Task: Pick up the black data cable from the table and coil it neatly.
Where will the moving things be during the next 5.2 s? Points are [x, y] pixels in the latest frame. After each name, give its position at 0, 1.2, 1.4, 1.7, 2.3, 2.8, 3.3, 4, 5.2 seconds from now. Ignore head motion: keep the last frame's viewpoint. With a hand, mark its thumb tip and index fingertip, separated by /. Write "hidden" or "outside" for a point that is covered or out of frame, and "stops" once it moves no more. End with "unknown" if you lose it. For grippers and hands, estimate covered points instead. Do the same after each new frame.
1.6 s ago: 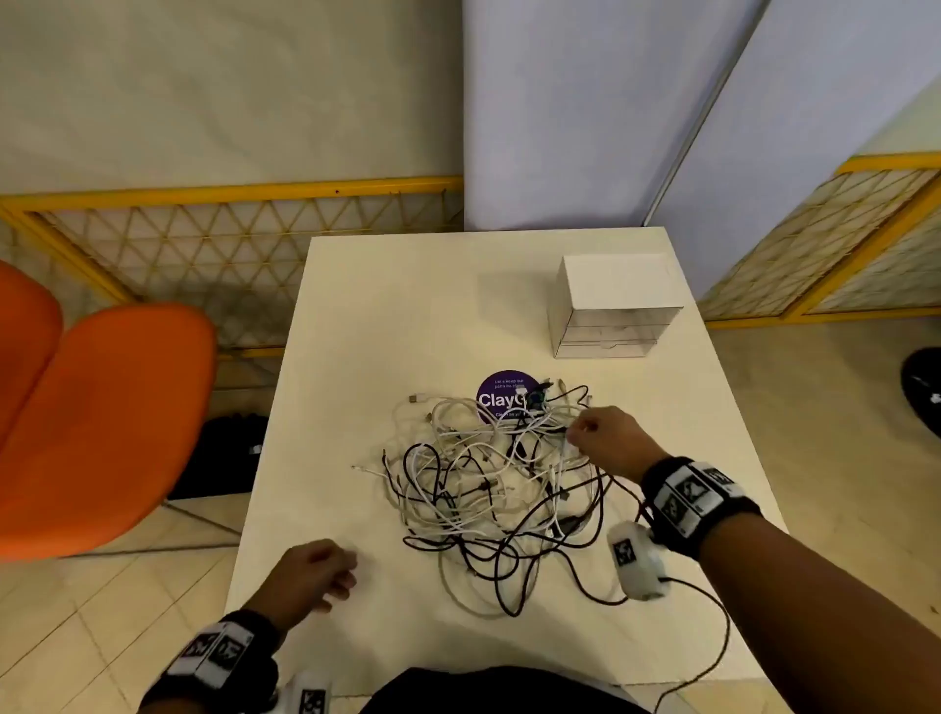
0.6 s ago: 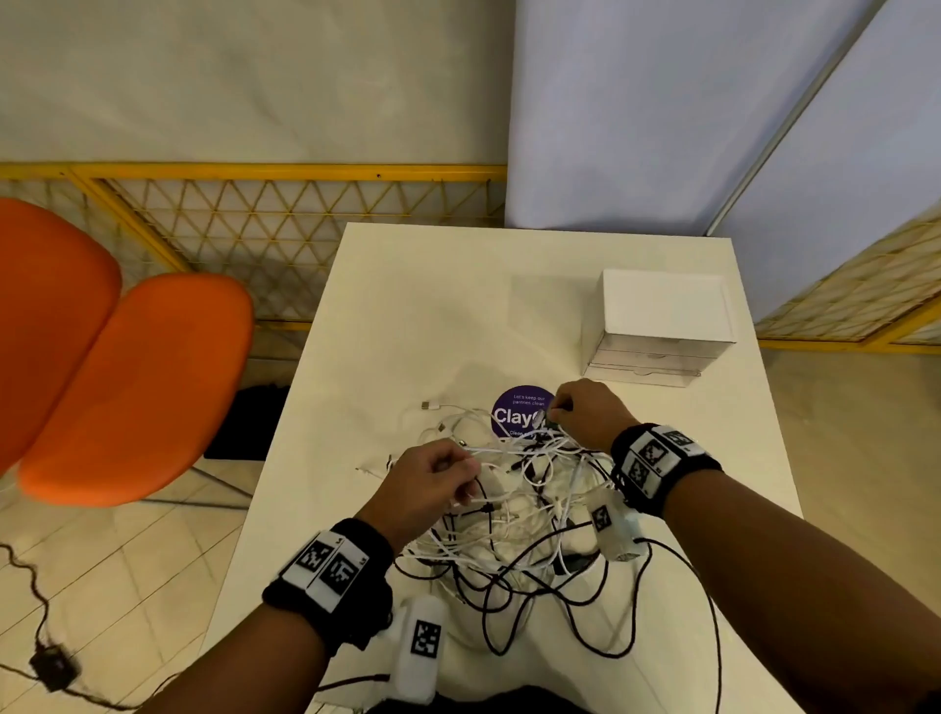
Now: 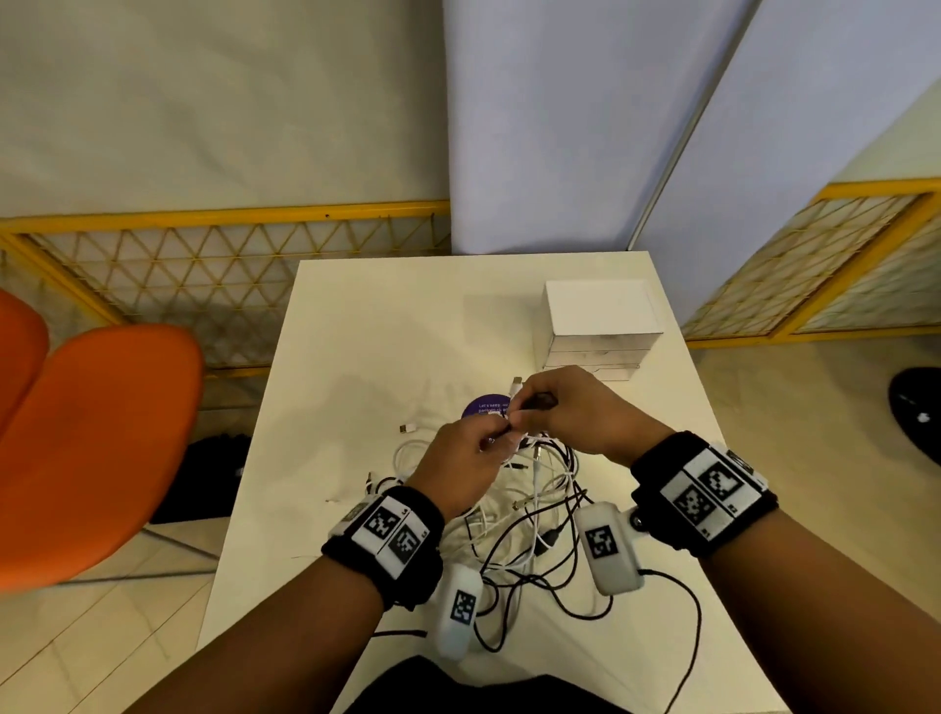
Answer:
thick black data cable: [547, 508] [438, 422] [423, 414] [479, 438] [404, 367] [483, 372] [539, 376] [545, 411] [476, 371]
tangle of white cables: [507, 501] [451, 515] [454, 520] [459, 528] [482, 537] [461, 523] [488, 522] [482, 533] [468, 536]
left hand: [513, 432]/[519, 442] [371, 323]/[388, 363] [341, 298]/[356, 343] [473, 411]/[465, 422] [496, 425]/[474, 457] [448, 380]/[396, 388] [516, 424]/[513, 411] [508, 406]/[508, 416] [432, 324]/[449, 392]
right hand: [513, 417]/[513, 416] [499, 442]/[497, 444] [521, 453]/[523, 461] [509, 452]/[525, 467] [510, 458]/[521, 469] [540, 465]/[546, 475] [518, 434]/[514, 448] [496, 429]/[485, 435] [503, 455]/[506, 473]

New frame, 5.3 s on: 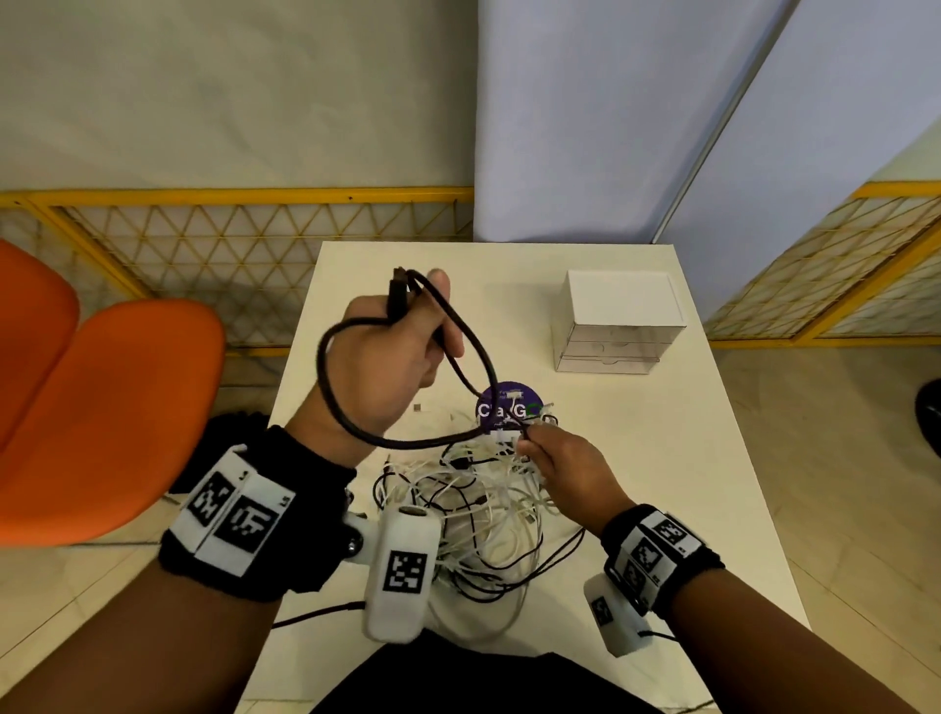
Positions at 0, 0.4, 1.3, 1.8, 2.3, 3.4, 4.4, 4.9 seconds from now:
thick black data cable: [478, 353] [364, 356] [535, 423] [382, 420] [416, 444] [626, 380] hidden hidden
left hand: [443, 271]/[457, 348] [322, 165]/[371, 292] [528, 383]/[518, 431] [415, 312]/[383, 386] [346, 441]/[351, 417] [598, 356]/[549, 435] unknown
right hand: [522, 442]/[528, 458] [551, 457]/[544, 460] [534, 390]/[540, 406] [551, 385]/[549, 402] [732, 381]/[707, 414] [542, 386]/[596, 298] unknown

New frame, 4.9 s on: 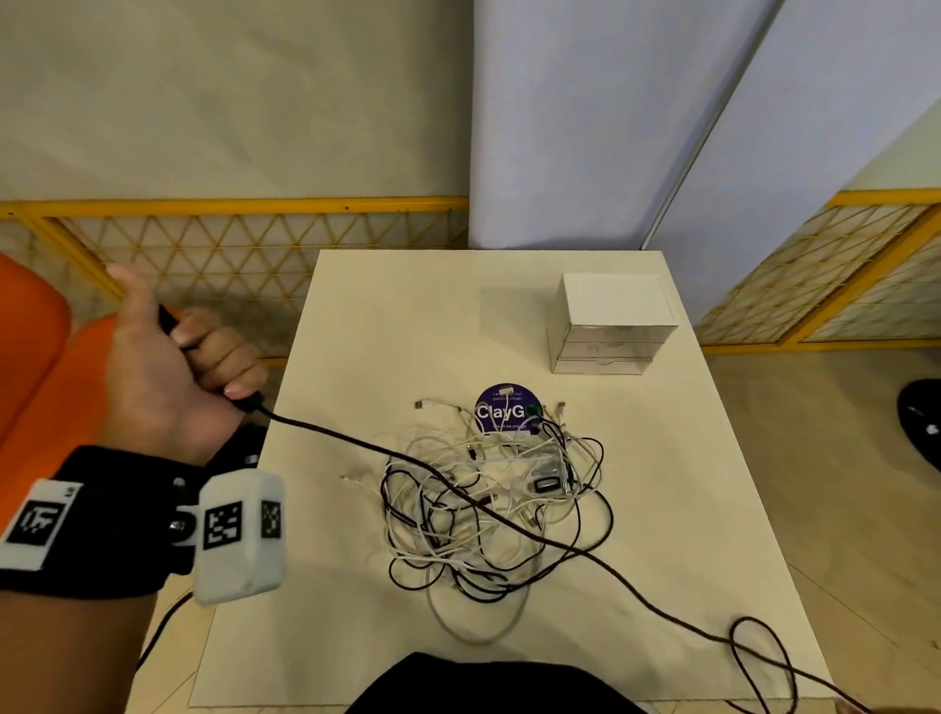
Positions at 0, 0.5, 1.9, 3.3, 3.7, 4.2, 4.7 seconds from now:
thick black data cable: hidden hidden [537, 465] [529, 501] [517, 504] [494, 601] [514, 516]
black USB cable: [485, 581] [485, 581] [551, 472] [498, 444] [491, 496] [533, 526] [520, 424]
tangle of white cables: [485, 501] [485, 501] [485, 501] [485, 501] [485, 501] [505, 520] [498, 519]

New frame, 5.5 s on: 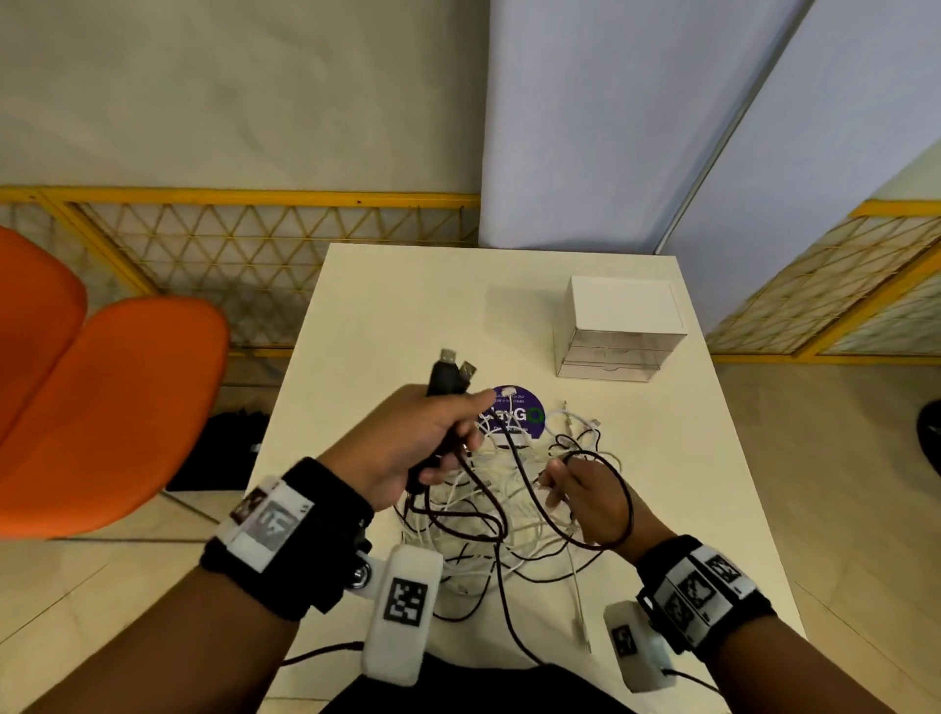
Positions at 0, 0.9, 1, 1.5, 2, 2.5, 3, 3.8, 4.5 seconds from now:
thick black data cable: [497, 552] [492, 539] [488, 537] [488, 544] [484, 544] [517, 570] [506, 565] [504, 553] [472, 532]
black USB cable: [537, 504] [544, 504] [524, 502] [529, 509] [571, 621] [560, 527] [548, 522] [535, 480] [528, 474]
left hand: [493, 399]/[464, 426] [507, 440]/[488, 464] [502, 443]/[483, 468] [479, 428]/[464, 448] [487, 398]/[471, 413] [543, 443]/[519, 462] [539, 454]/[490, 461] [523, 467]/[517, 458] [425, 340]/[441, 396]
right hand: [548, 457]/[544, 489] [564, 465]/[570, 474] [569, 470]/[581, 480] [588, 475]/[598, 487] [569, 475]/[567, 476] [545, 459]/[556, 439] [541, 437]/[542, 447] [579, 423]/[574, 441] [697, 570]/[710, 560]

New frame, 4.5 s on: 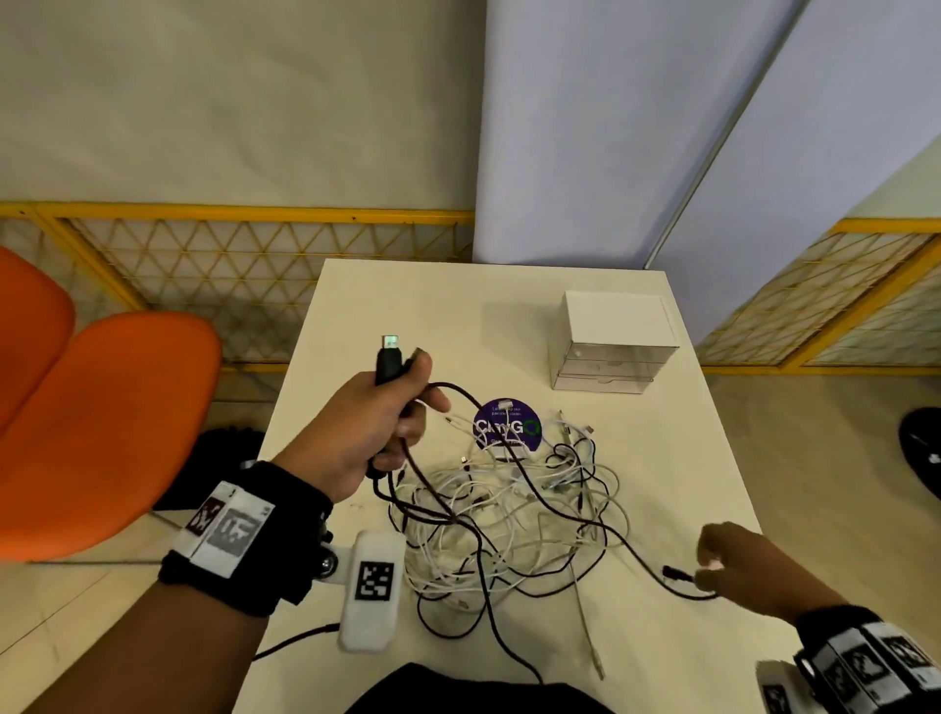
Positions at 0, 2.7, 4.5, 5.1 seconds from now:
thick black data cable: [478, 545] hidden hidden [486, 446]
black USB cable: [529, 486] hidden hidden [496, 437]

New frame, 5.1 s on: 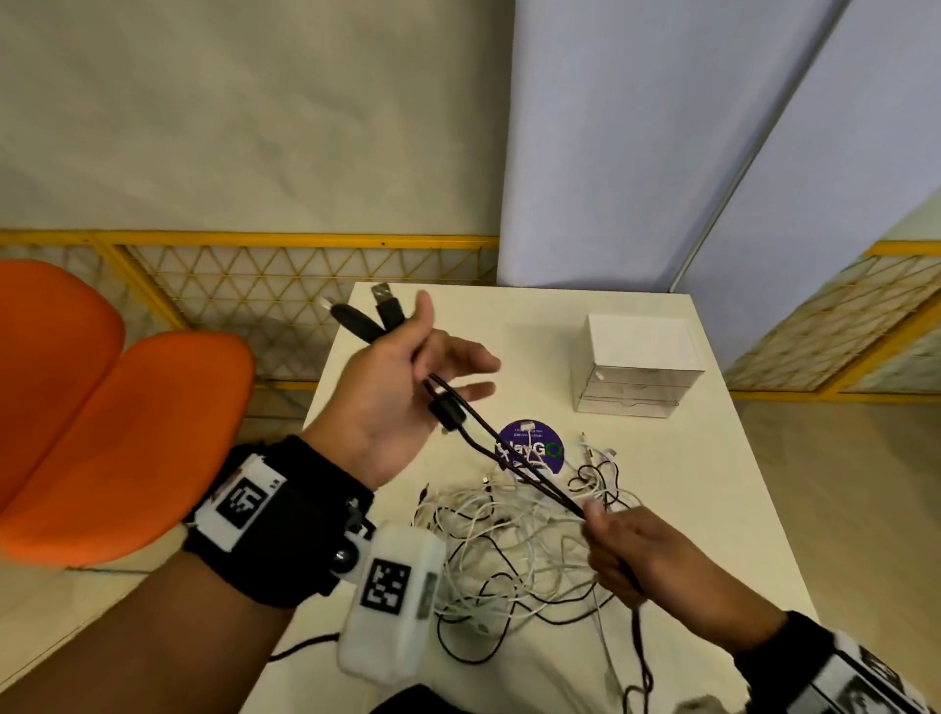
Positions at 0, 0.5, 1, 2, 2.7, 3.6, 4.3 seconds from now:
thick black data cable: [507, 465] hidden hidden [583, 503] [538, 524] [476, 467] [447, 499]
black USB cable: [518, 456] hidden hidden [574, 515] [531, 511] [476, 454] [451, 511]
thin black cable: [537, 599] [537, 599] [537, 599] [612, 452] [574, 425] [485, 378] [511, 412]
tangle of white cables: [515, 545] [515, 545] [515, 545] [515, 545] [535, 543] [513, 532] [506, 524]

